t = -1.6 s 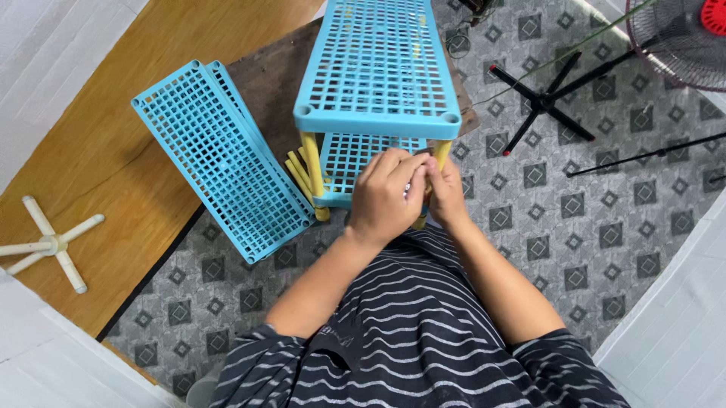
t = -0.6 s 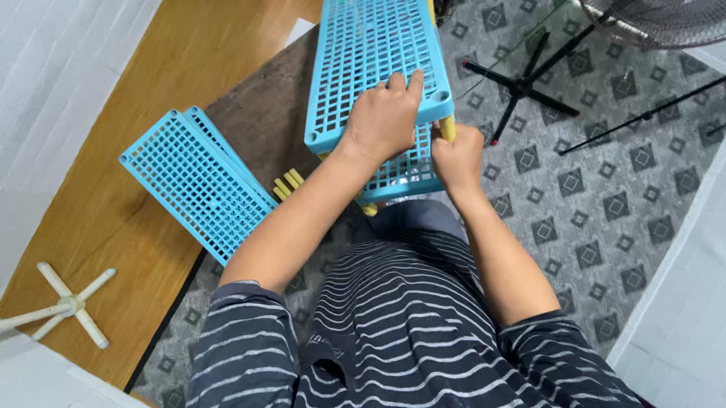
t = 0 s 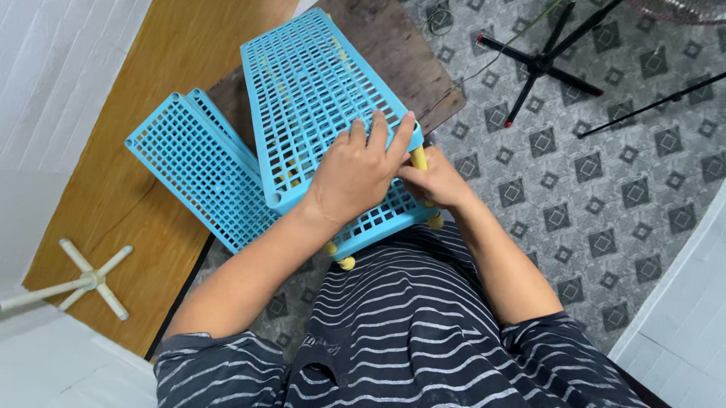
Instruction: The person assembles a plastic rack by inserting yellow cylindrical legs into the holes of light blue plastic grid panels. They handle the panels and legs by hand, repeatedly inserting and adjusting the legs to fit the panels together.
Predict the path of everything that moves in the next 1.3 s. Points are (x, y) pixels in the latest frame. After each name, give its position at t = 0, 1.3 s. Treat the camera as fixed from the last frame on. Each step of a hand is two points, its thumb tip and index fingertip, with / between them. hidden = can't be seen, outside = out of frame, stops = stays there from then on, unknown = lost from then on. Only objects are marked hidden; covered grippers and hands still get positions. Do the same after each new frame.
light blue grid panel: (320, 102) (265, 66)
light blue grid panel with yellow legs: (357, 187) (343, 135)
yellow cylindrical leg: (422, 168) (392, 80)
left hand: (399, 157)/(410, 110) (362, 37)/outside
right hand: (397, 168)/(403, 177) (369, 59)/(376, 79)

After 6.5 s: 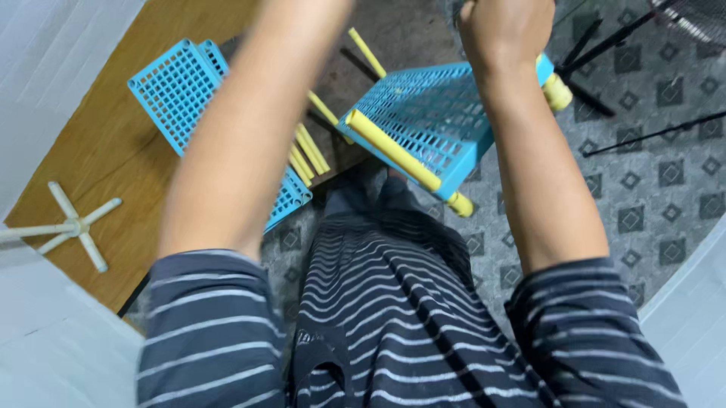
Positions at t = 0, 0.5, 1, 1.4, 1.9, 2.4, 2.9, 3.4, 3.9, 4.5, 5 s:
light blue grid panel: hidden hidden (81, 152) (176, 159) (196, 161) (199, 151) stops
light blue grid panel with yellow legs: (425, 113) (420, 127) (412, 142) (411, 144) (412, 154) (400, 151) (350, 143) (352, 130) (347, 130) (353, 134) (347, 143)
yellow cylindrical leg: hidden (491, 10) (492, 39) (508, 40) (554, 72) (545, 72) (537, 135) (419, 177) (409, 203) (403, 206) (395, 199)
yellow cylindrical leg: (394, 151) (401, 155) (410, 175) (425, 185) (466, 213) (440, 204) (358, 195) (298, 195) (291, 205) (292, 214) (273, 208)
right hand: (483, 3)/(488, 0) (483, 12)/(491, 2) (477, 31)/(488, 41) (490, 36)/(501, 45) (527, 55)/(534, 74) (511, 61)/(528, 81) (509, 112)/(516, 136) (395, 165)/(408, 183) (404, 215)/(411, 187) (411, 192)/(397, 199) (393, 187)/(386, 192)

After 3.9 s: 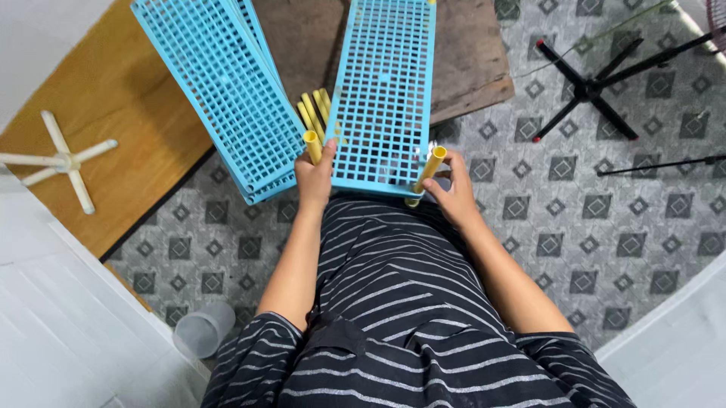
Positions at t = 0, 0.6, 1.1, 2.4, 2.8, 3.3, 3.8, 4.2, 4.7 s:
light blue grid panel with yellow legs: (385, 85) (387, 94) (381, 99) (385, 106) (376, 114) (381, 118) (394, 116) (400, 122) (396, 129)
yellow cylindrical leg: (430, 169) (421, 174) (416, 164) (414, 139) (433, 154) (411, 142) (449, 142) (457, 141) (455, 148)
yellow cylindrical leg: (314, 151) (312, 162) (297, 150) (289, 131) (288, 136) (290, 137) (317, 134) (322, 134) (324, 141)
left hand: (332, 144)/(332, 160) (395, 180)/(380, 149) (443, 155)/(427, 177) (446, 126)/(435, 146) (465, 158)/(439, 175) (438, 130)/(439, 150) (468, 138)/(452, 139) (400, 188)/(407, 202) (406, 176)/(418, 184)
right hand: (423, 180)/(434, 155) (431, 162)/(415, 167) (413, 155)/(406, 158) (419, 121)/(408, 129) (419, 133)/(414, 144) (416, 130)/(408, 133) (455, 161)/(448, 135) (445, 141)/(442, 134) (450, 132)/(450, 138)

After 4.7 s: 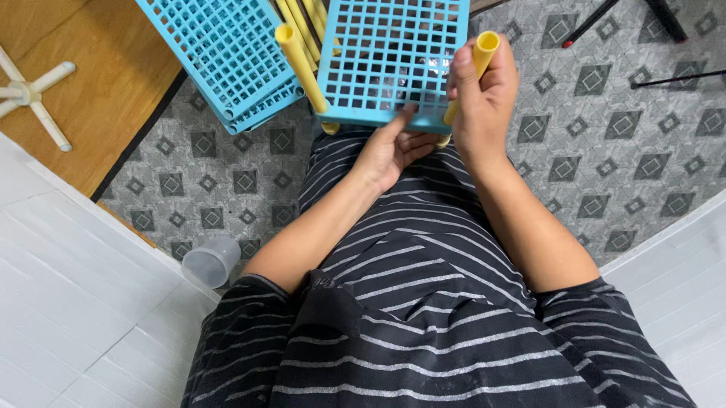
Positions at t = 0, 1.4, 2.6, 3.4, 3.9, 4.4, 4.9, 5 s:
light blue grid panel with yellow legs: (394, 48) (384, 57) (383, 62) (383, 55) stops
yellow cylindrical leg: (470, 77) (453, 82) (456, 79) (468, 76) (469, 69) (480, 72) (466, 76) (464, 77)
yellow cylindrical leg: (303, 69) (296, 74) (299, 72) (302, 54) (298, 60) (302, 53) (301, 56) (301, 59)
left hand: (407, 109)/(421, 117) (408, 106)/(411, 99) (408, 106)/(414, 101) (408, 100)/(414, 93) (412, 108)/(417, 97) (416, 109)/(420, 97) (407, 104)/(412, 92) (408, 105)/(414, 93)
right hand: (464, 54)/(464, 61) (423, 74)/(440, 81) (432, 84)/(450, 98) (439, 68)/(448, 81) (440, 79)/(452, 92) (449, 66)/(455, 91) (437, 77)/(448, 70) (441, 83)/(454, 68)

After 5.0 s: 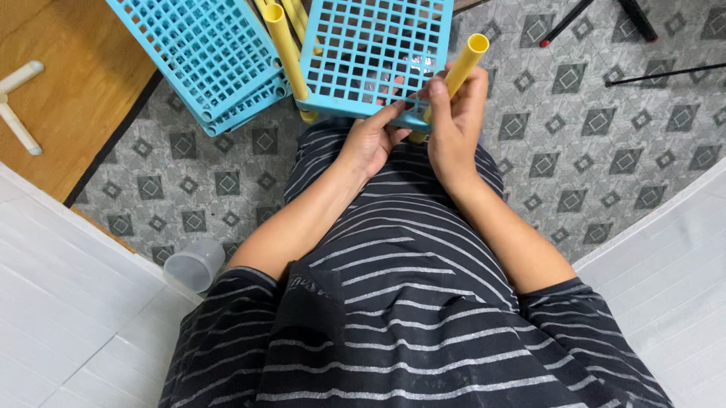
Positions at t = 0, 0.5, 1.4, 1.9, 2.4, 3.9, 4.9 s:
light blue grid panel with yellow legs: (377, 48) (381, 47) (374, 54) (373, 55) (380, 58) (368, 52) outside
yellow cylindrical leg: (454, 77) (446, 74) (449, 82) (425, 90) (439, 77) (308, 96) outside
yellow cylindrical leg: (287, 52) (286, 62) (298, 53) (288, 62) (294, 69) (303, 94) (389, 91)
left hand: (397, 103)/(402, 91) (397, 107)/(399, 97) (402, 109)/(403, 90) (399, 108)/(403, 97) (406, 110)/(420, 108) (401, 159)/(397, 128) (337, 62)/(328, 61)
right hand: (430, 82)/(444, 68) (423, 81)/(437, 93) (437, 68)/(450, 86) (433, 96)/(436, 73) (450, 81)/(456, 58) (398, 130)/(412, 80) (380, 95)/(375, 87)

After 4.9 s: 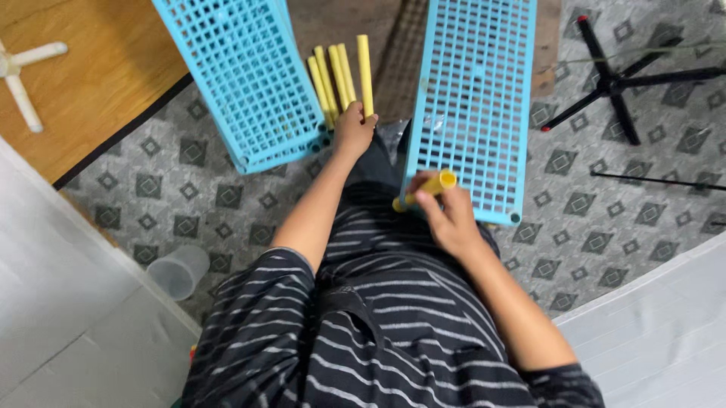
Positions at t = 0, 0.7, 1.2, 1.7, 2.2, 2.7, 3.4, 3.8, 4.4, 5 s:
light blue grid panel with yellow legs: (478, 85) (485, 34) (497, 36) (484, 36) (491, 40) (481, 72) (479, 62) (473, 51) (470, 64) (482, 77)
yellow cylindrical leg: (365, 77) outside (375, 13) (358, 31) (399, 15) stops
yellow cylindrical leg: (429, 189) (444, 169) (452, 179) (440, 174) (433, 160) (395, 152) (394, 135) (398, 126) (385, 134) (398, 145)
left hand: (374, 113)/(365, 108) (412, 96)/(423, 72) (384, 84)/(388, 73) (376, 98)/(378, 85) (388, 88)/(389, 78) (385, 165)/(391, 152) (413, 158)/(413, 156) (422, 126)/(402, 147) (418, 153)/(387, 160) (388, 113)/(410, 154)
right hand: (420, 191)/(416, 180) (430, 176)/(427, 164) (437, 182)/(433, 172) (425, 178)/(422, 168) (421, 163)/(420, 142) (381, 168)/(386, 139) (498, 151)/(536, 133) (492, 129)/(473, 129) (491, 143)/(471, 144) (497, 143)/(477, 143)

